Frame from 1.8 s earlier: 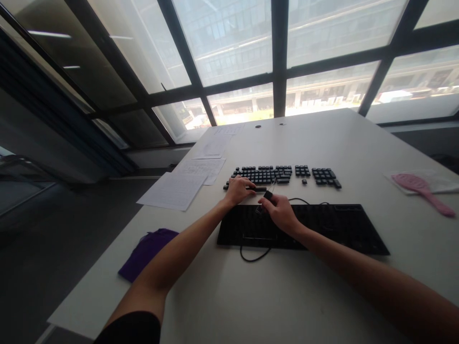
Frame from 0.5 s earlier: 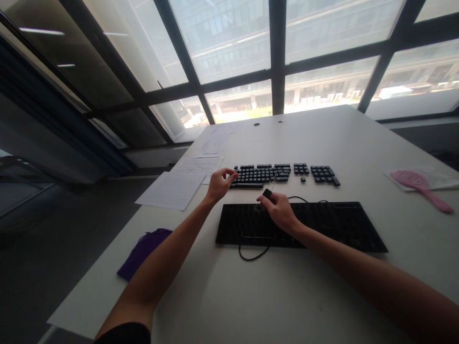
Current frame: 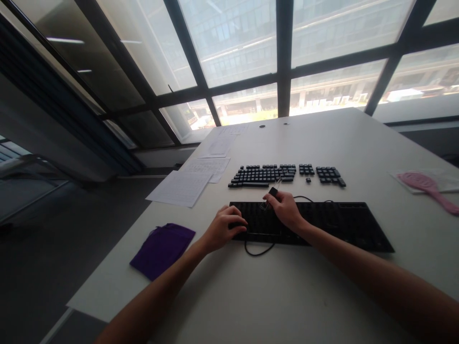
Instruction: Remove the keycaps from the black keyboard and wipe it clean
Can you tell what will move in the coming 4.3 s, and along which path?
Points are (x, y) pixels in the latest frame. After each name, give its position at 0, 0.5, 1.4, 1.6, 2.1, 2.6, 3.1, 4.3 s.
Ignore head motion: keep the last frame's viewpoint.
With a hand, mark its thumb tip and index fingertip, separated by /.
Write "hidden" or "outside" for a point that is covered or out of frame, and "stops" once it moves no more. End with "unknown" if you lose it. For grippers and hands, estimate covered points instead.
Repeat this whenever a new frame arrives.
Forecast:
black wire keycap puller: (273, 192) (273, 192) (292, 214) (291, 217) (293, 220) (298, 215) stops
left hand: (247, 229)/(248, 226) (247, 236)/(248, 232) (285, 216)/(290, 220) (283, 217)/(288, 218) (287, 241)/(287, 233) (293, 237)/(292, 229) (291, 230)/(287, 220) (289, 229)/(291, 214)
right hand: (265, 195)/(264, 201) (266, 195)/(264, 201) (288, 220)/(289, 224) (287, 225)/(291, 231) (289, 228)/(290, 234) (292, 221)/(290, 225) (294, 218)/(289, 219) (294, 217)/(290, 219)

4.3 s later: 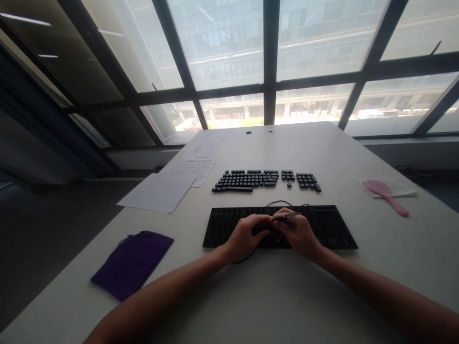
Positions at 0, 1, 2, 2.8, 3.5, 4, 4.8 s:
black wire keycap puller: (280, 218) (286, 208) (294, 203) (280, 229) (289, 224) (286, 241) (293, 216)
small black keycap: (270, 225) (259, 207) (257, 188) stops
left hand: (270, 233)/(272, 219) (259, 210)/(260, 205) (257, 189)/(259, 187) (271, 228)/(279, 229) (280, 250)/(282, 234) (282, 249)/(276, 241) (282, 252)/(283, 238)
right hand: (275, 222)/(271, 223) (279, 210)/(276, 217) (286, 203)/(282, 211) (278, 235)/(279, 242) (283, 230)/(281, 234) (280, 240)/(276, 248) (287, 221)/(285, 227)

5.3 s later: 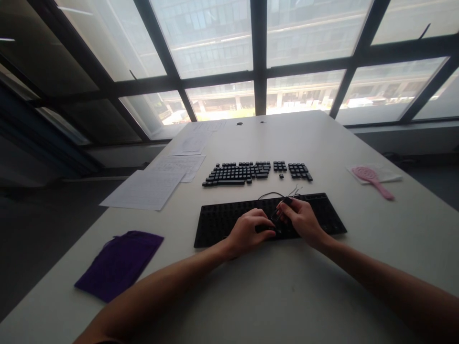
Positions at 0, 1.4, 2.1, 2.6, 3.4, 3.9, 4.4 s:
black wire keycap puller: (286, 201) (290, 202) (297, 198) (296, 199) (296, 200) (296, 199) (302, 195)
small black keycap: (275, 226) (256, 179) stops
small black keycap: hidden hidden (283, 229) (264, 179) (260, 180) (259, 180) hidden
left hand: (276, 236)/(275, 230) (267, 195)/(272, 195) (284, 236)/(285, 230) (265, 181)/(265, 178) (261, 182)/(258, 178) (261, 183)/(257, 178) (275, 190)/(273, 192)
right hand: (279, 203)/(279, 210) (283, 205)/(282, 211) (289, 200)/(288, 208) (290, 202)/(289, 210) (290, 202)/(290, 211) (289, 203)/(288, 210) (295, 196)/(293, 203)

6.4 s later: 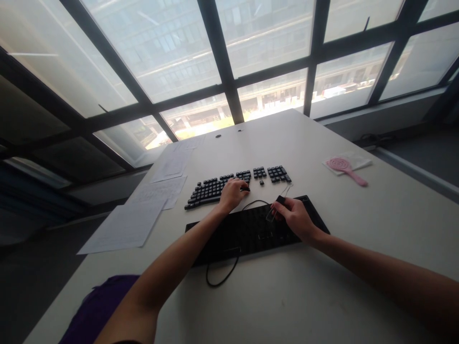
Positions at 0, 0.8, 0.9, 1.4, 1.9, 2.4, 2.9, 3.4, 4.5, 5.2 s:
black wire keycap puller: (280, 200) (279, 216) (283, 209) (280, 227) (283, 222) (284, 221) (285, 215) (286, 216) (293, 207) (283, 221)
small black keycap: hidden hidden hidden hidden hidden hidden (275, 227) (278, 232) (258, 186) (257, 188)
left hand: (248, 192)/(248, 188) (271, 227)/(276, 230) (271, 227)/(277, 229) (271, 230)/(278, 232) (285, 244)/(281, 238) (285, 243)/(280, 240) (278, 236)/(278, 226) (278, 236)/(282, 234) (259, 188)/(257, 183) (279, 228)/(284, 230)
right hand: (272, 202)/(272, 210) (275, 223)/(280, 230) (277, 216)/(282, 225) (278, 235)/(281, 242) (278, 229)/(283, 236) (279, 227)/(283, 234) (278, 222)/(278, 226) (280, 223)/(281, 230) (286, 210)/(286, 221) (282, 228)/(287, 236)

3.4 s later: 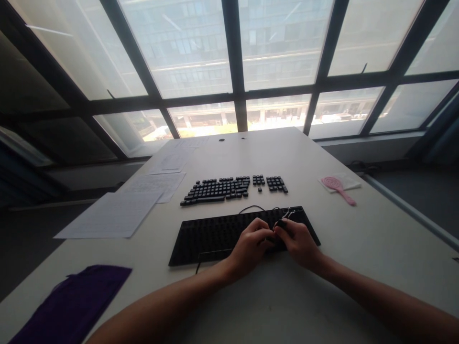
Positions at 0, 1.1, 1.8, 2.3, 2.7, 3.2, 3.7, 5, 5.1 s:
black wire keycap puller: (282, 223) (289, 214) (279, 227) (284, 230) (289, 223) (290, 220) stops
small black keycap: (273, 237) (257, 193) stops
small black keycap: hidden hidden hidden hidden hidden (281, 231) (280, 227) (261, 194) (261, 194)
left hand: (272, 241)/(276, 239) (257, 194)/(256, 189) (273, 234)/(278, 237) (284, 253)/(280, 243) (285, 247)/(284, 240) (279, 238)/(284, 231) (277, 227)/(279, 223) (253, 198)/(252, 190) (249, 197)/(249, 190)
right hand: (276, 228)/(276, 236) (283, 216)/(282, 227) (278, 234)/(281, 241) (282, 236)/(282, 242) (285, 228)/(285, 236) (284, 224)/(282, 228) stops

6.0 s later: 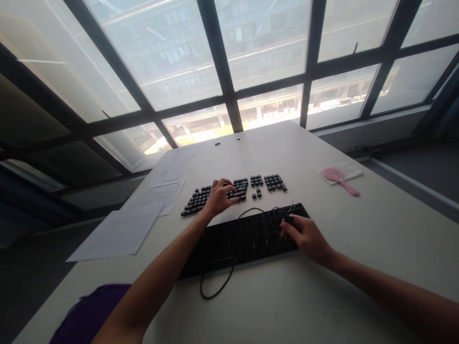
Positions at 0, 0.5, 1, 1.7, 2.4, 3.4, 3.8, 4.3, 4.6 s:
left hand: (238, 198)/(237, 193) (231, 206)/(228, 193) (226, 206)/(224, 190) (212, 209)/(205, 205) (196, 214)/(188, 209) (189, 216)/(176, 213) stops

